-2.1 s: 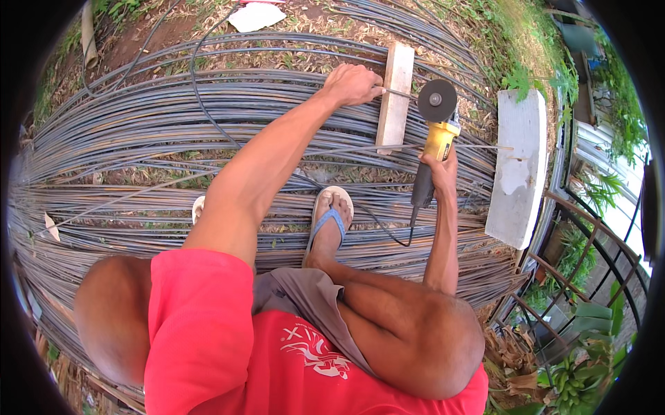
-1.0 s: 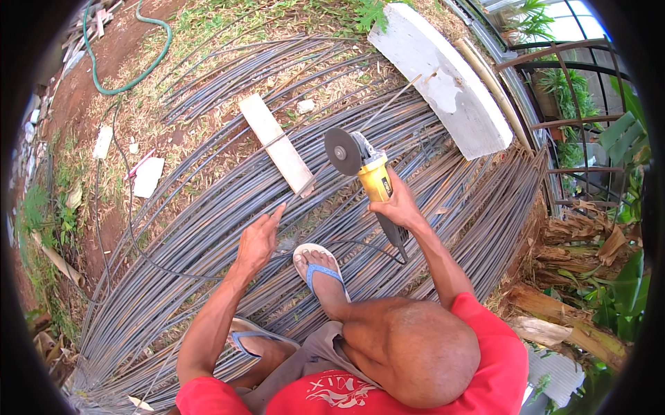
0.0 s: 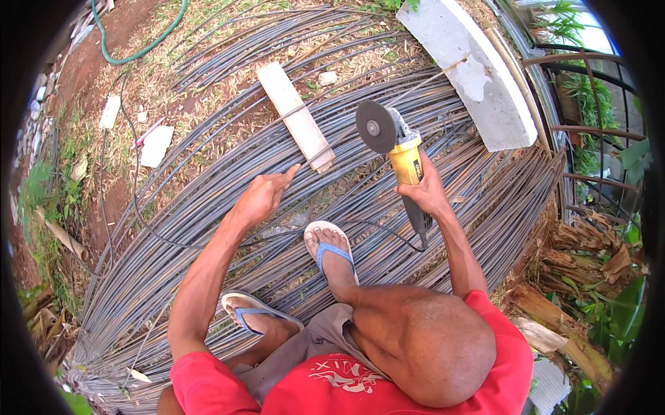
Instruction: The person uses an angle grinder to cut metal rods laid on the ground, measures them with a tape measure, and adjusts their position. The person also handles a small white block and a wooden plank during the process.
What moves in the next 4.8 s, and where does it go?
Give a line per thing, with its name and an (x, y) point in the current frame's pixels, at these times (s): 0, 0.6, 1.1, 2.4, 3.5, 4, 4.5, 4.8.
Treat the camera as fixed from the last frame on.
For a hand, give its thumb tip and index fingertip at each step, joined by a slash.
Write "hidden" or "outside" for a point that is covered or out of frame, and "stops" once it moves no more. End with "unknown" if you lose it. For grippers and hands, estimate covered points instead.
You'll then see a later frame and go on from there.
yellow angle grinder: (405, 166) (382, 166) (381, 166) (382, 162) (392, 148) (383, 153) (384, 156) (388, 161)
long steel rod: (256, 205) (256, 205) (257, 204) (259, 208) (219, 265) (225, 246) (229, 240) (231, 239)
left hand: (280, 188)/(297, 166) (280, 189)/(298, 167) (281, 187)/(298, 165) (282, 191)/(300, 167) (295, 181)/(310, 156) (290, 183)/(304, 157) stops
right hand: (398, 187)/(405, 152) (381, 188)/(385, 154) (380, 188)/(384, 156) (379, 185)/(384, 149) (394, 172)/(392, 136) (382, 176)/(380, 145) (381, 177)/(381, 148) (385, 182)/(385, 152)

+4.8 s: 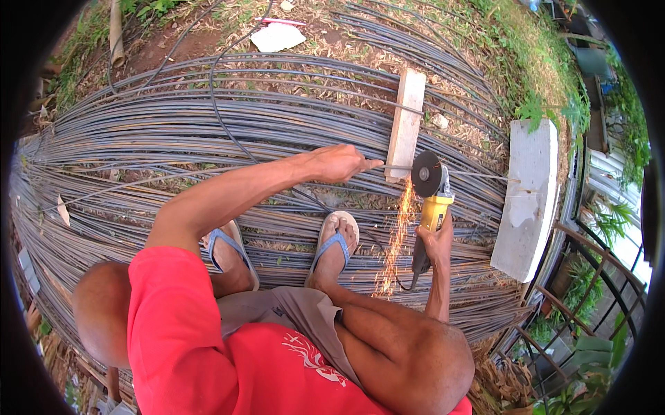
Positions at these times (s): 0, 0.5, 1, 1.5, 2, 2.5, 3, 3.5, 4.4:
yellow angle grinder: (433, 214) (433, 212) (431, 211) (448, 224) (460, 233) (456, 236) (451, 258) (432, 288) (425, 289)
long steel rod: (260, 166) (257, 168) (259, 168) (301, 167) stops
left hand: (354, 167)/(382, 160) (354, 167)/(382, 160) (353, 166)/(378, 160) (375, 180)/(387, 159) (395, 254)/(397, 235) (388, 252)/(394, 232) (377, 252)/(380, 244) (373, 241)/(375, 234) (383, 236)/(384, 229)
right hand: (420, 226)/(435, 205) (420, 225)/(434, 203) (417, 223)/(432, 203) (430, 230)/(439, 221) (445, 228)/(449, 225) (439, 229)/(443, 227) (438, 262)/(442, 247) (428, 278)/(431, 280) (420, 281)/(426, 286)

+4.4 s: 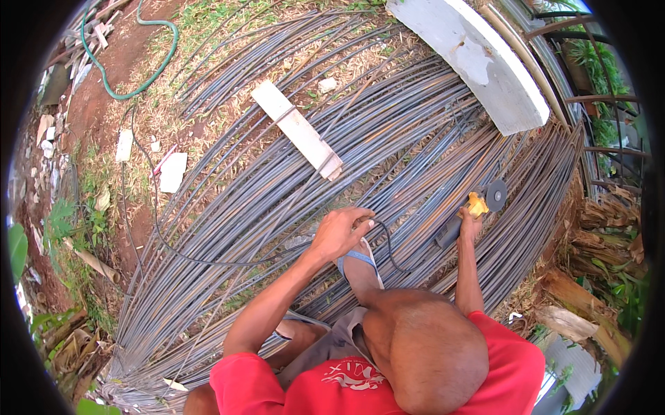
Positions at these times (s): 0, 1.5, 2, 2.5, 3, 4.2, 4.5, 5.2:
short steel rod piece: (351, 103) (311, 30) (237, 45) (237, 45) (237, 45) hidden hidden hidden
left hand: (370, 223)/(370, 214) (302, 39)/(299, 37) (221, 84)/(219, 77) (166, 155)/(162, 148) (165, 216)/(161, 212) (173, 171)/(166, 161) (158, 179)/(151, 170) (168, 190)/(167, 184)
right hand: (461, 207)/(473, 205) (418, 159)/(426, 143) (326, 51)/(316, 46) (312, 51)/(306, 50) (308, 57)/(300, 53) (366, 152)/(363, 143) (340, 249)/(333, 240) (298, 262)/(291, 261)

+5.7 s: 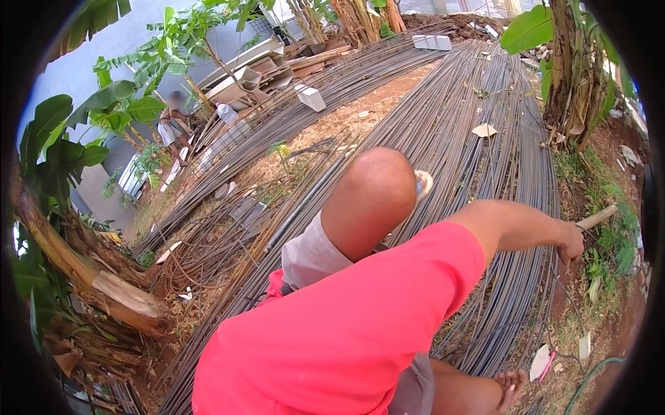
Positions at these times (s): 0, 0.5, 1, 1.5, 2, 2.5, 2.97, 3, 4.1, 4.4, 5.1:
orange tape measure: hidden hidden (357, 106) (351, 119) (353, 125) (400, 113) (461, 203) (465, 224) (502, 222) (479, 269) (458, 343)
left hand: (562, 262)/(567, 258) (492, 160)/(498, 157) (360, 135)/(358, 135) (356, 128)/(352, 121) (359, 129)/(353, 125) (395, 117)/(402, 108) (434, 217)/(478, 245) (437, 226)/(477, 252) (517, 257)/(509, 252) (495, 294)/(483, 291) (463, 360)/(452, 358)
right hand: (514, 374)/(520, 364) (520, 365)/(528, 362) (499, 282)/(509, 285) (459, 229)/(467, 235) (451, 231)/(459, 240) (463, 183)/(477, 187) (460, 225)/(480, 226) (460, 233)/(478, 236) outside outside outside

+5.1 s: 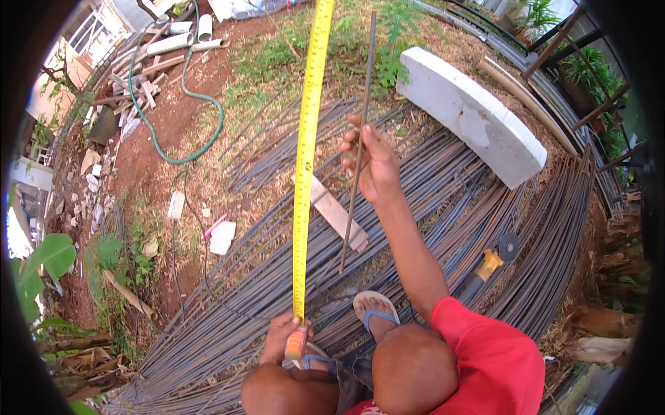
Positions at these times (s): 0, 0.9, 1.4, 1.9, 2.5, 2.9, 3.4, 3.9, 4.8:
orange tape measure: (296, 344) (293, 359) (291, 351) (290, 357) (310, 346) (313, 353) stops
short steel rod piece: (361, 145) (322, 122) hidden hidden hidden hidden hidden hidden hidden
short steel rod piece: hidden hidden hidden (309, 139) (353, 125) (323, 151) (320, 156) (321, 176) (325, 166)
left hand: (295, 317)/(306, 322) (287, 338)/(298, 340) (285, 332)/(295, 334) (282, 336)/(293, 339) (310, 323)/(322, 329) (316, 331)/(326, 337) stops
right hand: (367, 123)/(351, 116) (334, 109)/(332, 113) (318, 150)/(313, 145) (312, 146)/(307, 143) (354, 120)/(337, 121) (324, 141)/(305, 140) (325, 144)/(306, 147) (326, 138)/(305, 136) (327, 132)/(306, 131)

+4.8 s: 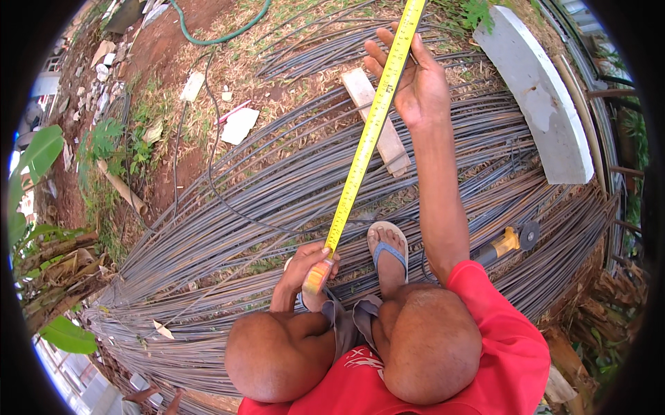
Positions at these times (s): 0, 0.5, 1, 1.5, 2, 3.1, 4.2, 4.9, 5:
orange tape measure: (317, 277) (316, 276) (256, 291) (291, 309) (310, 274) (235, 295) (283, 257) (278, 288) (285, 291)
short steel rod piece: (403, 71) (399, 68) (373, 18) hidden hidden hidden hidden hidden hidden
left hand: (327, 249)/(336, 258) (325, 248)/(335, 255) (256, 275)/(245, 243) (289, 298)/(265, 268) (316, 265)/(297, 206) (216, 285)/(229, 284) (265, 238)/(274, 239) (277, 265)/(280, 254) (292, 269)/(288, 240)
right hand: (419, 36)/(392, 27) (412, 38)/(387, 31) (371, 22)/(366, 16) (295, 88)/(293, 78) (314, 261)/(313, 248) (280, 153)/(278, 144) (369, 110)/(374, 103) (355, 162)/(355, 151) (330, 222)/(327, 212)

